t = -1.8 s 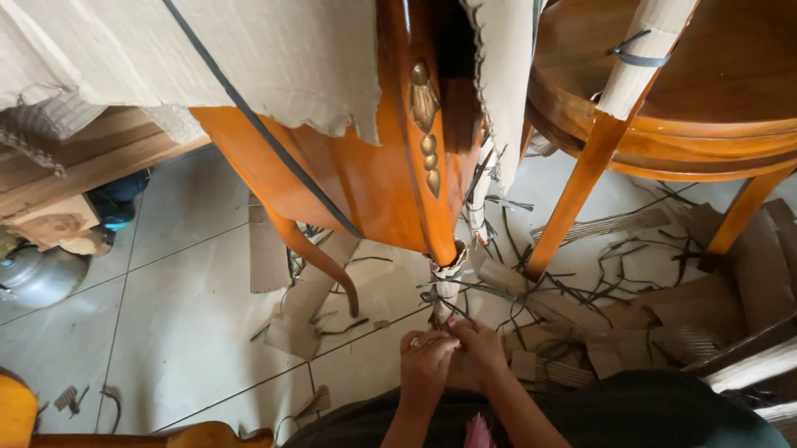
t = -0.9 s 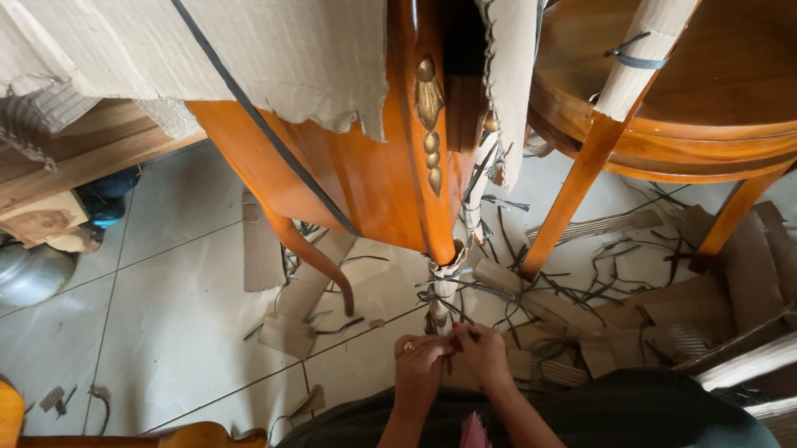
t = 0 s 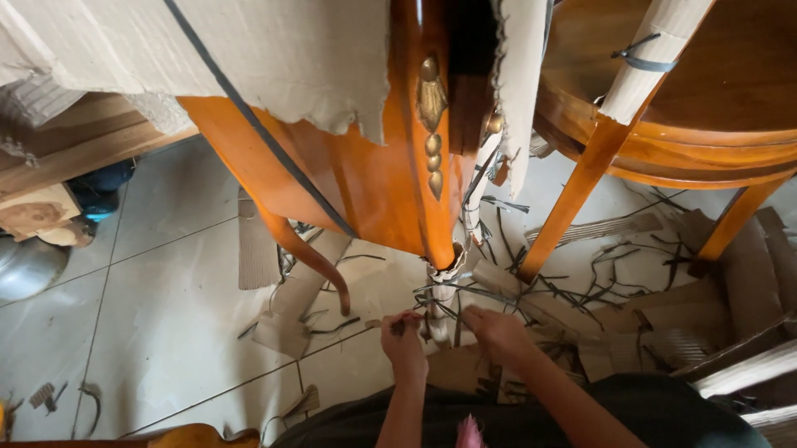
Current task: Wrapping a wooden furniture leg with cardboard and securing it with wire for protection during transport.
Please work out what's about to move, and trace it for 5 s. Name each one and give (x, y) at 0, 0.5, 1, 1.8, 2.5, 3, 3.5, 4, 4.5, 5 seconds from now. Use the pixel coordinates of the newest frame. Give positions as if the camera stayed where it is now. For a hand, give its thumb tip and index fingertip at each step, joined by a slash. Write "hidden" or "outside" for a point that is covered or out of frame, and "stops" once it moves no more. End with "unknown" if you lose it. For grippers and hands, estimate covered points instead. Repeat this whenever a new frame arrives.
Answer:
black rubber tie strip: (438, 309) (437, 306) (442, 311) (443, 330) (443, 322) (441, 321) (440, 319) (444, 318) (442, 319) (445, 307)
left hand: (409, 315)/(406, 319) (426, 327)/(430, 326) (440, 322)/(439, 338) (443, 324)/(443, 320) (441, 324)/(443, 323) (439, 321)/(442, 326) (435, 328)/(441, 330) (437, 329)/(439, 327) (433, 325)/(433, 321) (380, 313)/(386, 316)
right hand: (475, 329)/(469, 326) (463, 308)/(453, 309) (449, 313)/(463, 316) (448, 348)/(448, 351) (445, 327)/(446, 323) (445, 326)/(446, 329) (444, 324)/(442, 323) (448, 320)/(450, 314) (448, 325)/(447, 321) (466, 316)/(467, 315)

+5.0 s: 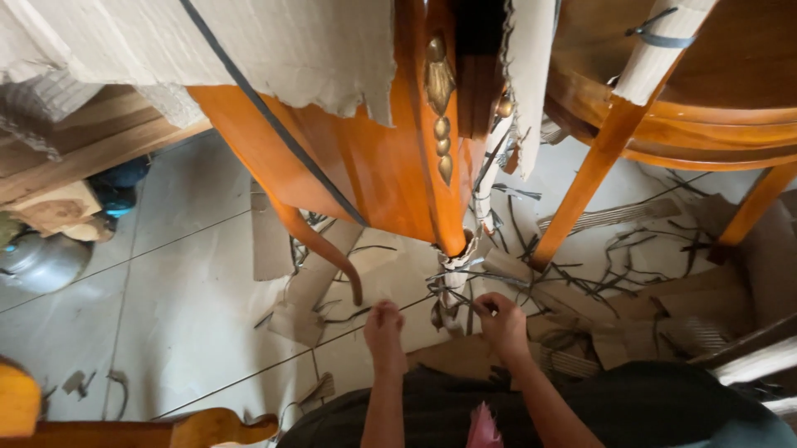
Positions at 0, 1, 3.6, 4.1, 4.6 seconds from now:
black rubber tie strip: (456, 299) (458, 307) (471, 306) stops
black rubber tie strip: hidden hidden (546, 299) (522, 285) (451, 299)
left hand: (392, 304)/(397, 308) (439, 320)/(442, 320) unknown
right hand: (477, 307)/(478, 306) (477, 312)/(478, 312) (546, 305)/(544, 304) (530, 288)/(524, 283) (492, 289)/(489, 286)

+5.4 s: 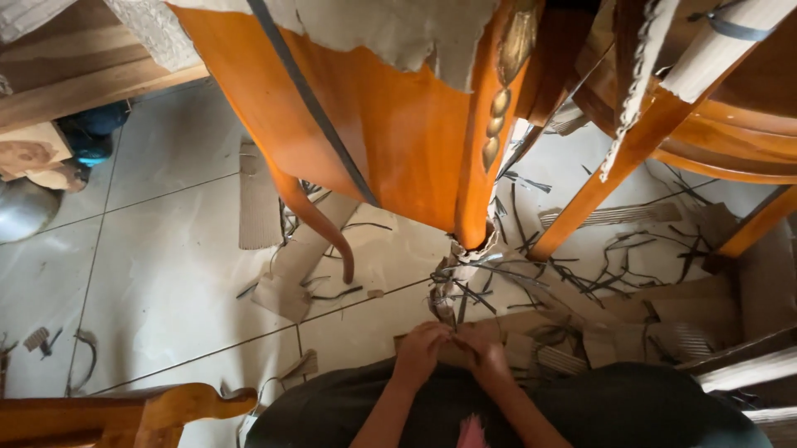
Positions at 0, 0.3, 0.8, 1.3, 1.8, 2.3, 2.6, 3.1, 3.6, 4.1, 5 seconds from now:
black rubber tie strip: (450, 331) (428, 347) (458, 335) (455, 323) (452, 330) (447, 328) (450, 330) (453, 330) (450, 331) stops
left hand: (441, 333)/(448, 334) (406, 313)/(414, 312) (441, 334)/(456, 323) (449, 325)/(454, 325) (447, 335)/(455, 338) (449, 341)/(455, 342) (447, 341)/(452, 345) (455, 349)/(460, 349) (452, 350)/(455, 353) (454, 358)/(456, 359) (445, 360)/(450, 370)
right hand: (465, 344)/(453, 336) (474, 353)/(458, 334) (465, 347)/(466, 348) (463, 332)/(459, 319) (456, 335)/(450, 325) (449, 324)/(451, 318) (459, 327)/(455, 321) (467, 330)/(455, 317) (451, 331)/(452, 326) (451, 333)/(449, 331) (458, 337)/(459, 341)

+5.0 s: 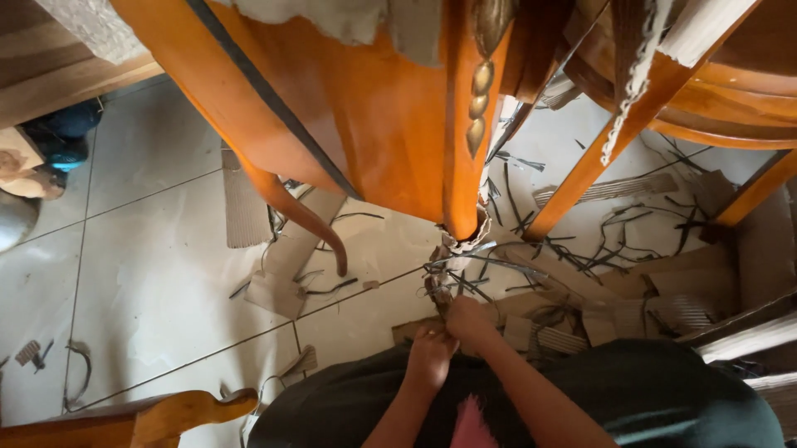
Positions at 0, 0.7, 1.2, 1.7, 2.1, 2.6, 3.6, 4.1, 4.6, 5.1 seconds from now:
black rubber tie strip: (443, 317) (434, 314) (447, 288) (450, 291) (447, 311) (449, 305) stops
left hand: (444, 343)/(451, 353) (415, 316)/(405, 305) (410, 314)/(408, 304) (438, 307)/(439, 304) (437, 309)/(443, 308) (446, 307)/(446, 305) (448, 297)/(445, 304) (445, 302)/(433, 302) (444, 306)/(437, 303) (442, 305)/(444, 300)
right hand: (456, 320)/(458, 324) (466, 328)/(451, 316) (469, 289)/(466, 297) (470, 296)/(480, 306) (451, 328)/(450, 333) (449, 313)/(453, 304) (450, 309)/(450, 303) (450, 307)/(450, 304) (445, 306)/(450, 303) (451, 303)/(454, 297)

